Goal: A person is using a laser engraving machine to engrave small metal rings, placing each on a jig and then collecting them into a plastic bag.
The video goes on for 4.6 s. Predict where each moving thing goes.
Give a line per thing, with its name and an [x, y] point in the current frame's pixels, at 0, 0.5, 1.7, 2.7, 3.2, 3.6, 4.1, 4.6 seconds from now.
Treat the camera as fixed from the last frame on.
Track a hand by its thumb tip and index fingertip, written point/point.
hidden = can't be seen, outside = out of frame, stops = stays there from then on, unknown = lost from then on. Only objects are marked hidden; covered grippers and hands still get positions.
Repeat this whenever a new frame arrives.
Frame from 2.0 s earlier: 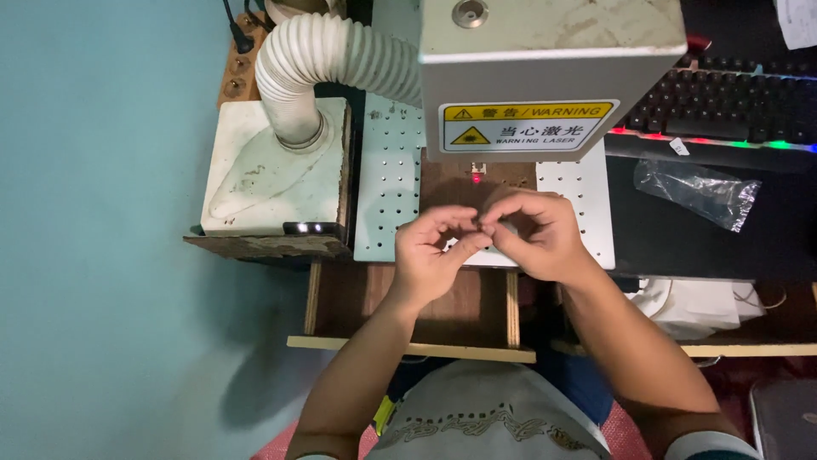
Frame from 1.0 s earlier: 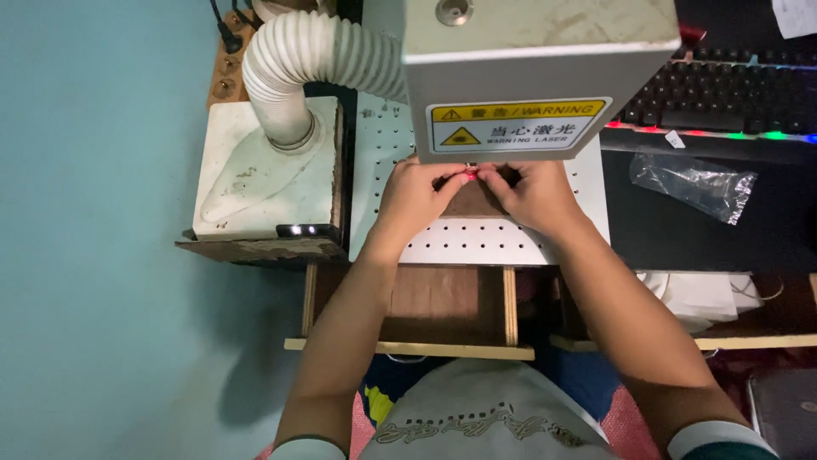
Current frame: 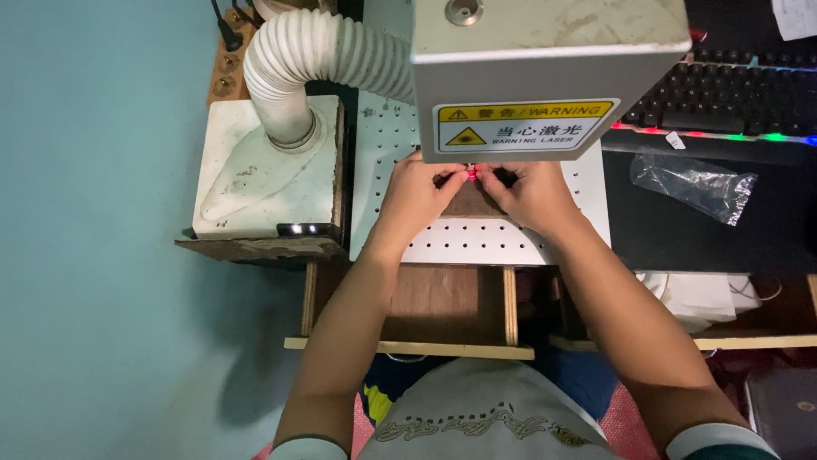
left hand: [460, 175]/[461, 169] [455, 220]/[417, 155] [451, 218]/[411, 151] stops
right hand: [484, 173]/[479, 168] [511, 215]/[526, 166] [505, 225]/[519, 174] [503, 226]/[516, 174] [505, 225]/[517, 175] [506, 228]/[520, 175] [507, 229]/[533, 170] [510, 231]/[542, 170]

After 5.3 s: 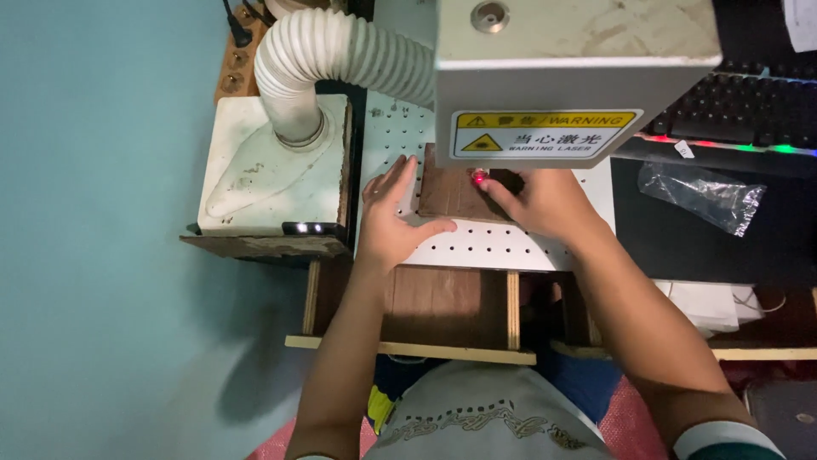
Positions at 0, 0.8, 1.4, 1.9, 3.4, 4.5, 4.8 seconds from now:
small metal ring: [479, 179] [504, 261] [525, 308] [547, 228] hidden hidden hidden
left hand: [454, 227]/[408, 159] [493, 266]/[489, 251] [521, 305]/[524, 290] [503, 294]/[504, 275] [319, 103]/[274, 68] [318, 113]/[292, 45] [315, 116]/[300, 80]
right hand: [482, 175]/[488, 166] [516, 263]/[528, 235] [540, 313]/[617, 292] [543, 237]/[567, 229] [426, 147]/[460, 106] [351, 218]/[320, 191] [354, 225]/[323, 193]

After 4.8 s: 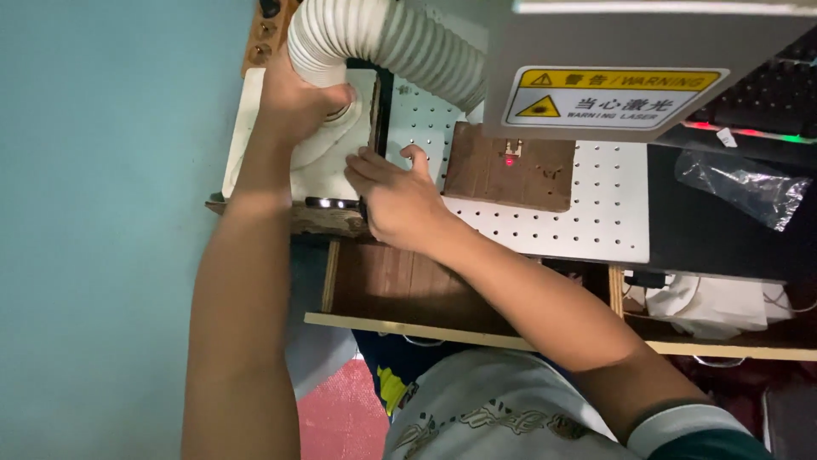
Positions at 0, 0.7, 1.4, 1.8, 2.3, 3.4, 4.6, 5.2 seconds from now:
brown wooden jig board: [511, 170] [511, 170] [511, 170] [511, 170] [511, 170] [511, 170] [512, 169] [461, 186]
clear plastic bag: [742, 187] [742, 187] [742, 187] [742, 187] [742, 187] [539, 254] [464, 299] [438, 298]
left hand: [348, 90]/[334, 52] [354, 91]/[329, 18] [348, 99]/[267, 20] [465, 223]/[442, 241] [467, 205]/[464, 210] [512, 270]/[503, 246] [497, 309]/[474, 263] [473, 301]/[448, 264]
right hand: [380, 205]/[351, 171] [386, 201]/[350, 176] [512, 249]/[499, 271] [667, 218]/[656, 225] outside [570, 238]/[583, 224] [561, 186]/[573, 148] [542, 136]/[548, 140]

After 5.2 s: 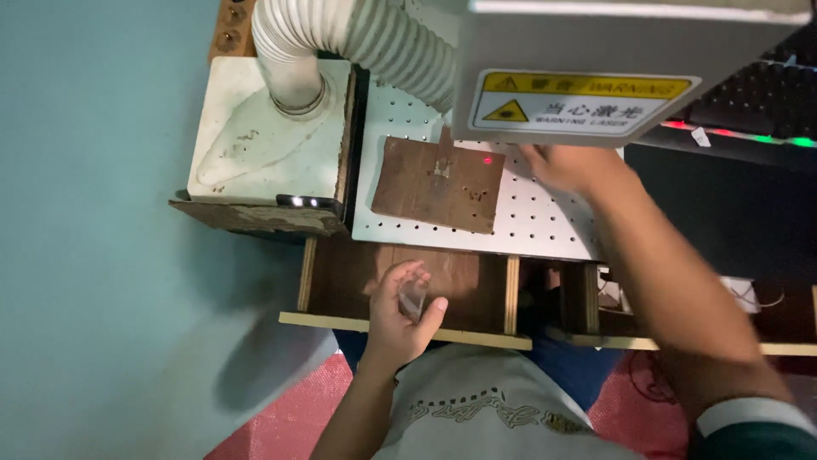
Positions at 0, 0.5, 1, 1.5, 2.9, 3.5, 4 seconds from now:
clear plastic bag: [412, 298] [398, 296] [408, 299] [418, 297] [459, 257] [487, 218] [480, 209]
handful of metal rings: hidden hidden hidden hidden [597, 129] [592, 146] [596, 154]
left hand: [445, 302]/[420, 264] [430, 298]/[407, 264] [439, 304]/[418, 270] [449, 305]/[428, 268] [495, 277]/[462, 221] [515, 240]/[485, 198] [512, 238]/[478, 197]
right hand: [516, 134]/[523, 138] [501, 114]/[507, 120] [506, 136]/[521, 154] [511, 124]/[532, 141] [624, 73]/[603, 64] [609, 86]/[591, 98] [600, 128]/[597, 139]

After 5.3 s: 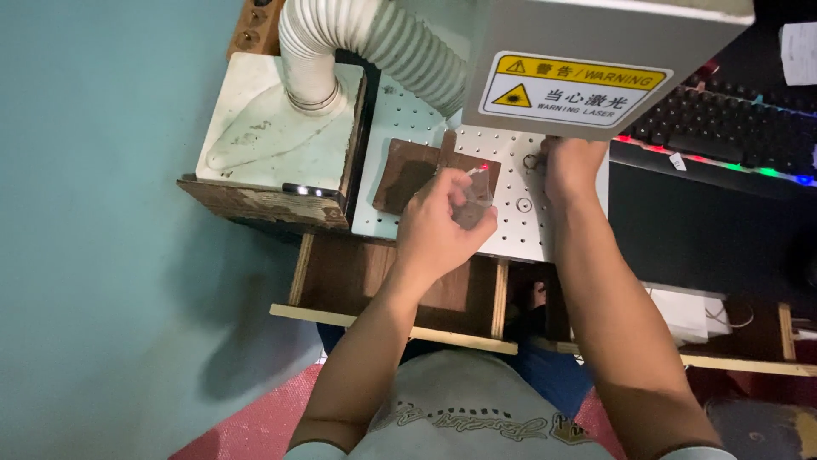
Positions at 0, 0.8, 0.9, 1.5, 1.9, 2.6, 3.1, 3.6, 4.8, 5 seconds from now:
clear plastic bag: [474, 198] [474, 197] [474, 195] [488, 183] [488, 177] [518, 167] [525, 164] [522, 165] [539, 172] [538, 171]
handful of metal rings: hidden [577, 147] [572, 148] hidden hidden [532, 152] [530, 158] [525, 157] [546, 157] [545, 153]
left hand: [494, 214]/[466, 191] [496, 213]/[467, 187] [499, 214]/[470, 186] [510, 197]/[479, 170] [517, 190]/[487, 172] [553, 182]/[518, 159] [557, 176]/[527, 147] [560, 182]/[530, 147] [563, 189]/[534, 156] [564, 185]/[529, 158]
right hand: [576, 118]/[568, 114] [577, 103]/[567, 107] [557, 113]/[548, 117] [498, 148]/[511, 170] [502, 129]/[505, 150] [527, 118]/[523, 133] [539, 114]/[529, 124] [541, 119]/[527, 125] [603, 154]/[593, 157] [564, 152]/[532, 139]

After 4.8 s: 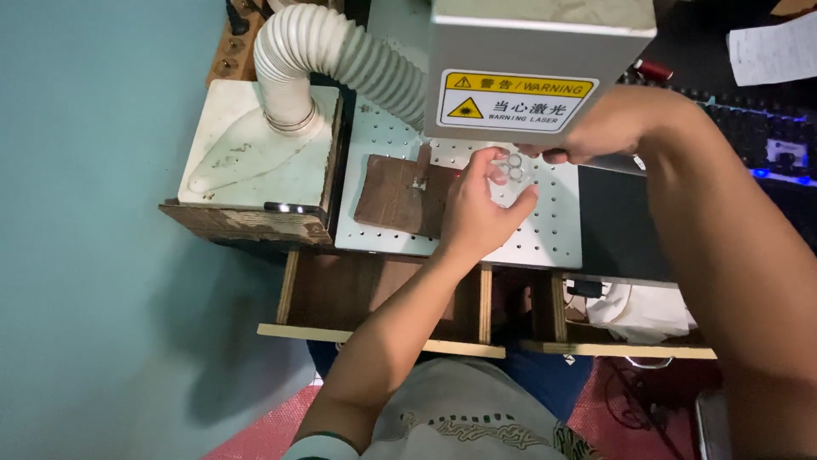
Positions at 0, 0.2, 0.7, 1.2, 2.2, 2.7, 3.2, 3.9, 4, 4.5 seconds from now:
handful of metal rings: [514, 162] [514, 159] [519, 158] [524, 157] [526, 151] [526, 152] [527, 152] [528, 153] stops
right hand: [567, 156]/[557, 159] [531, 156]/[502, 146] [509, 161]/[480, 135] [535, 162]/[505, 128] [524, 173]/[496, 135] [527, 172]/[494, 126] [522, 168]/[508, 147] [534, 172]/[516, 144] [534, 176]/[501, 145] [539, 182]/[511, 150]

